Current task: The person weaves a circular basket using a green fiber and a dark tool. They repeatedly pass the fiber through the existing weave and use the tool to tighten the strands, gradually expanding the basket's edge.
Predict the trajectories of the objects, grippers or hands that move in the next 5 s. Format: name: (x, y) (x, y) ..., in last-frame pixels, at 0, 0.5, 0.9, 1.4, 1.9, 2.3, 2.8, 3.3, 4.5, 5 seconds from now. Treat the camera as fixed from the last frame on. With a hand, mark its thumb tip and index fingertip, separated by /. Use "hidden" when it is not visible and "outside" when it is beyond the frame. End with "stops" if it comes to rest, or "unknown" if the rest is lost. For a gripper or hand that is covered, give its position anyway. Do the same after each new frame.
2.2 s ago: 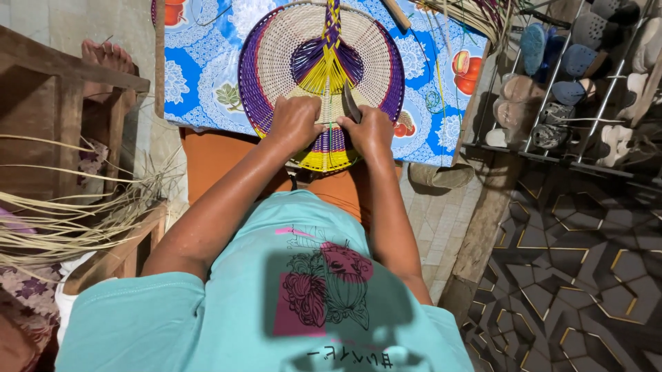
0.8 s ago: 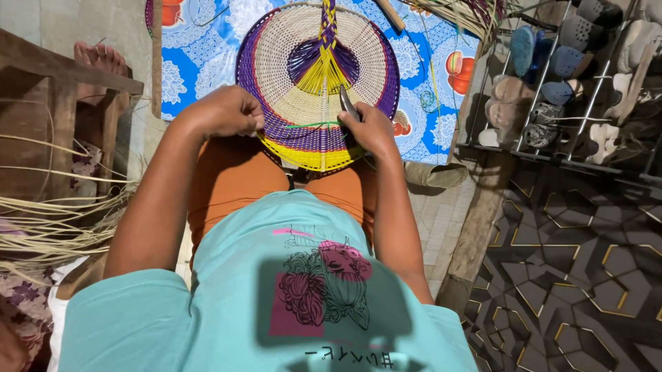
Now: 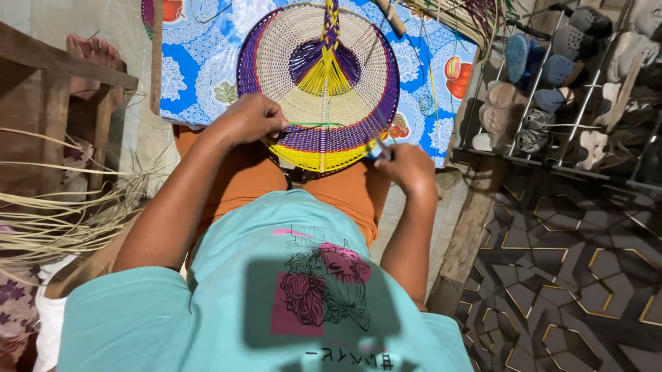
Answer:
dark curved knife: (384, 150) (339, 115) (361, 119) (358, 117) (344, 115) (355, 119) (374, 118) (342, 111) (365, 108) (394, 99)
thin green fiber: (316, 125) (334, 137) (322, 129) (301, 128) (287, 132) (294, 129) (315, 129) (296, 134) (330, 129) (330, 129)
left hand: (284, 126)/(281, 134) (332, 136)/(333, 136) (323, 129)/(322, 128) (303, 130)/(302, 129) (302, 128)/(305, 129) (303, 129)/(305, 129) (303, 129)/(304, 127) (303, 135)/(293, 118) (268, 103)/(266, 101) (317, 114)/(321, 99)
right hand: (378, 165)/(385, 162) (327, 133)/(342, 107) (340, 125)/(339, 113) (342, 124)/(350, 132) (336, 129)/(347, 133) (343, 133)/(351, 136) (349, 129)/(365, 132) (322, 127)/(343, 120) (361, 119)/(368, 108) (381, 108)/(377, 105)

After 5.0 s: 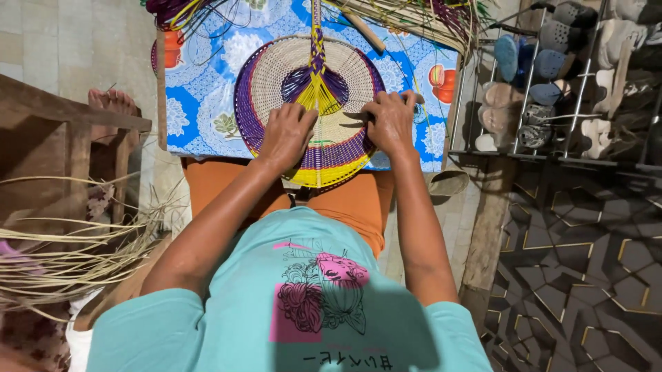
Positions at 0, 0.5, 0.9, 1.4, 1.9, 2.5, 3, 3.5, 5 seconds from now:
thin green fiber: (321, 143) (321, 143) (321, 143) (321, 143) (305, 137) (316, 143) (307, 156) (307, 137) (315, 171)
left hand: (310, 133)/(313, 118) (325, 81)/(325, 94) (316, 52)/(310, 72) (291, 123)/(293, 117) (306, 155)/(307, 127) stops
right hand: (371, 120)/(366, 118) (433, 86)/(429, 50) (373, 109)/(356, 93) (342, 148)/(340, 149) (313, 143)/(320, 148) (310, 155)/(314, 143) (322, 183)/(330, 191) (315, 147)/(313, 145) (326, 200)/(323, 210)

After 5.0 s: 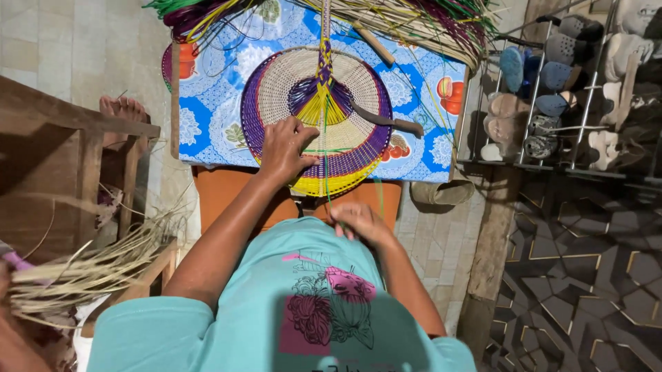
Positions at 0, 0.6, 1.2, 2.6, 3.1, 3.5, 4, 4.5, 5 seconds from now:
thin green fiber: (328, 186) (326, 189) (330, 154) (328, 151) (331, 173) (326, 150) (331, 162) (328, 151) (329, 156)
right hand: (333, 210)/(331, 221) (338, 225)/(335, 237) (342, 151)/(341, 159) (327, 148)/(326, 164) (338, 210)/(339, 219) (328, 146)/(324, 159) (332, 179)/(332, 191) (327, 153)/(330, 161) (331, 161)/(333, 169)

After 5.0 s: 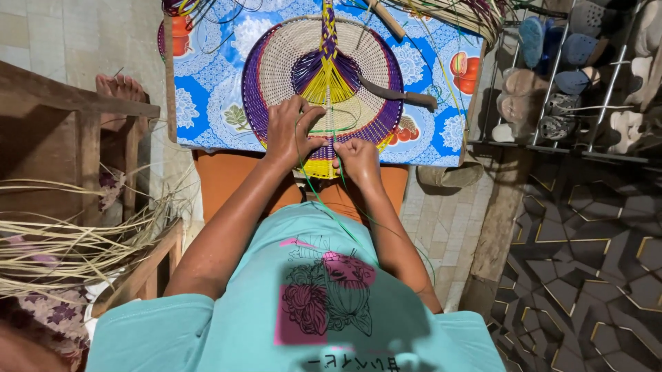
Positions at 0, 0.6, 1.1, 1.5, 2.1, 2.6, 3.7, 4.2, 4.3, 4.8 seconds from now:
dark curved knife: (398, 96) (398, 96) (398, 96) (398, 96) (397, 95) (416, 94) (361, 147) stops
left hand: (326, 148)/(321, 115) (326, 147)/(321, 115) (326, 148)/(321, 115) (326, 148)/(321, 116) (307, 144)/(307, 127) (322, 142)/(315, 127) (324, 153)/(314, 139) stops
right hand: (337, 145)/(339, 152) (336, 150)/(338, 157) (337, 151)/(339, 158) (337, 152)/(338, 158) (384, 100)/(384, 81) (415, 97)/(408, 95) (336, 141)/(335, 136) (334, 138)/(336, 134) (333, 139)/(335, 135) (335, 142)/(332, 138)

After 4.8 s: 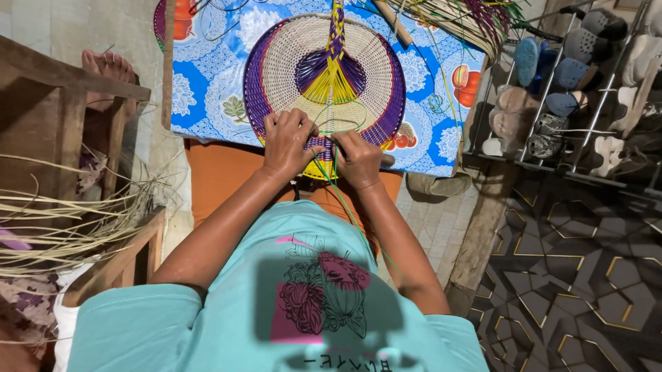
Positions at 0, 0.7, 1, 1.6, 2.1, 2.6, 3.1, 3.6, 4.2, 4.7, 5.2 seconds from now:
dark curved knife: (360, 150) (367, 150) (376, 159) (376, 139) (422, 158) (390, 92) stops
thin green fiber: (335, 150) (340, 149) (335, 146) (336, 138) (335, 134) (333, 132) (322, 132) (296, 127) (331, 131) (328, 131) (292, 127)
left hand: (321, 152)/(313, 137) (321, 152)/(312, 136) (310, 145)/(299, 128) (308, 134)/(304, 133) (283, 131)/(286, 129) (288, 136)/(282, 134) (287, 133)/(283, 133) (178, 114)/(175, 116) (316, 138)/(308, 127) (300, 129)/(299, 133) (194, 121)/(188, 117)
right hand: (333, 143)/(332, 138) (342, 147)/(337, 136) (366, 174)/(364, 152) (366, 151)/(375, 143) (407, 161)/(398, 154) (381, 93)/(385, 69) (348, 133)/(352, 133) stops

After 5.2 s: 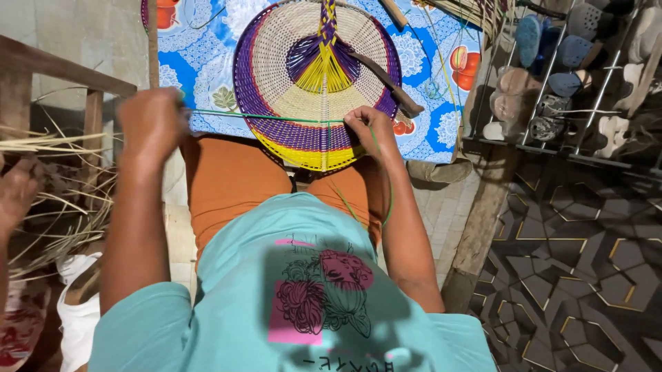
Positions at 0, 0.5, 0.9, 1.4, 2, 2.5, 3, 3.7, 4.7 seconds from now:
thin green fiber: (284, 119) (325, 121) (317, 120) (298, 123) (296, 123) (320, 124) (316, 122) (318, 124) (312, 122)
left hand: (184, 116)/(178, 112) (309, 118)/(296, 123) (288, 118)/(281, 118) (254, 131)/(229, 140) (245, 123)/(239, 123) (296, 128)/(272, 126) (281, 122)/(277, 122) (309, 130)/(298, 122) (279, 124)/(274, 124)
right hand: (346, 120)/(348, 123) (344, 120)/(346, 123) (341, 119)/(344, 123) (340, 122)/(347, 125) (340, 136)/(346, 123) (348, 139)/(350, 116) (351, 140)/(350, 117) (325, 128)/(336, 127) (349, 117)/(347, 119)

